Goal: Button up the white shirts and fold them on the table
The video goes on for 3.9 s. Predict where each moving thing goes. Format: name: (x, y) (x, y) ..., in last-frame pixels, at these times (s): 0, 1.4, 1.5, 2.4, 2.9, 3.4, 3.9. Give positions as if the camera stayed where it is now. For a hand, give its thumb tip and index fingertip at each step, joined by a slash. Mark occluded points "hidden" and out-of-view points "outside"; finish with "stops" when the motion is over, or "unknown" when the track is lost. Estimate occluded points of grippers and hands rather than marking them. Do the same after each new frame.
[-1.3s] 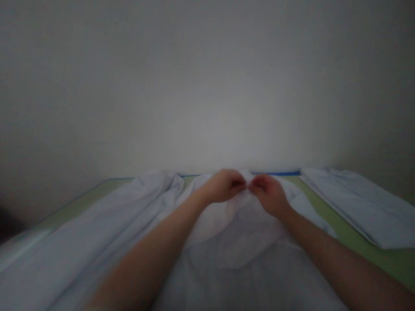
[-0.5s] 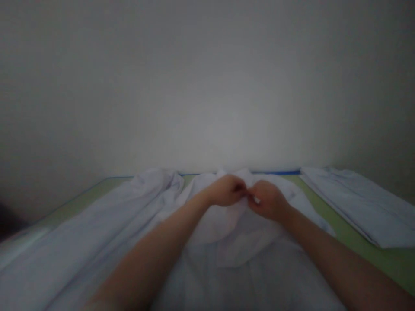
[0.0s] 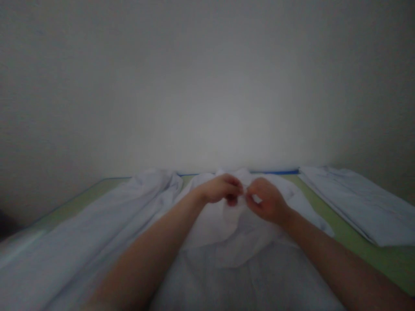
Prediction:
white button-up shirt: (243, 246) (245, 244) (246, 243) (246, 240) (247, 239) (248, 236) (250, 236)
left hand: (243, 194)/(241, 196) (244, 183)/(242, 170) unknown
right hand: (249, 197)/(250, 200) (251, 189)/(251, 192) (252, 188)/(253, 192) (258, 243)/(247, 223) (265, 216)/(260, 212) (258, 178)/(254, 184) (254, 179)/(256, 174)

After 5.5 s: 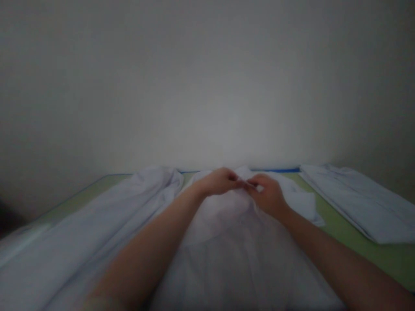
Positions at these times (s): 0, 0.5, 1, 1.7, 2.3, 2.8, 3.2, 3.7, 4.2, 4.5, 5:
left hand: (244, 185)/(236, 191) (245, 184)/(238, 190) (245, 181)/(239, 189) (245, 181)/(241, 188) (248, 179)/(242, 187) (250, 178)/(243, 188) (248, 179)/(242, 188) (249, 178)/(246, 186) (252, 179)/(250, 186) (253, 179)/(251, 184) (254, 182)/(253, 186)
right hand: (247, 187)/(246, 185) (249, 186)/(246, 183) (250, 181)/(249, 181) (254, 186)/(248, 184) (257, 182)/(250, 179) (256, 185)/(250, 180) (254, 186)/(252, 182) (258, 184)/(255, 181) (261, 184)/(256, 180) stops

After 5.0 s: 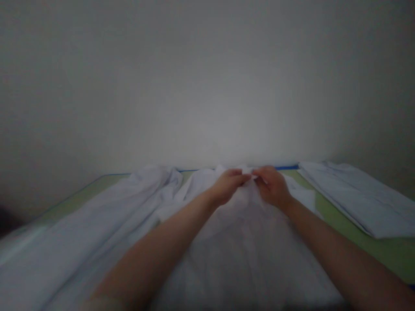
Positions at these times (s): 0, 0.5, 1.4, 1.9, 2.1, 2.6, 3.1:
white button-up shirt: (244, 239) (245, 239) (247, 242) (254, 251) (254, 252) (260, 259) (257, 239)
left hand: (251, 177)/(249, 182) (246, 177)/(245, 180) (239, 185)/(237, 172) (242, 199)/(239, 197) unknown
right hand: (258, 180)/(252, 177) (255, 184)/(250, 181) (270, 187)/(251, 169) (263, 236)/(253, 204) (258, 225)/(248, 200) (266, 210)/(257, 200) (274, 176)/(276, 172)

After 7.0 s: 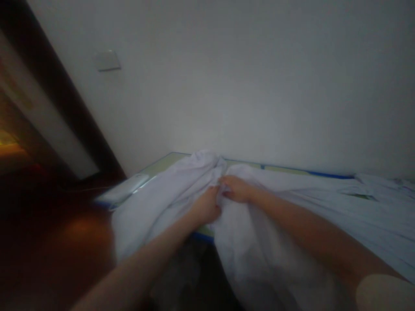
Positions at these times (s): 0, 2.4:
white button-up shirt: (285, 242) (283, 217)
left hand: (214, 206)/(220, 187) (237, 142)/(235, 145)
right hand: (225, 194)/(220, 180) (365, 173)/(361, 177)

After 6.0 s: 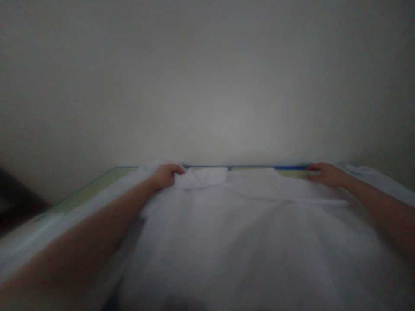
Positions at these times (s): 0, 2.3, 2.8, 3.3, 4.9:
white button-up shirt: (250, 238) (249, 243) (248, 229) (246, 229) (244, 228)
left hand: (177, 179)/(183, 175) (168, 175)/(174, 171) (164, 175)/(170, 173) (164, 175)/(171, 172) (179, 178)/(186, 174)
right hand: (306, 177)/(305, 172) (337, 205)/(336, 207) unknown

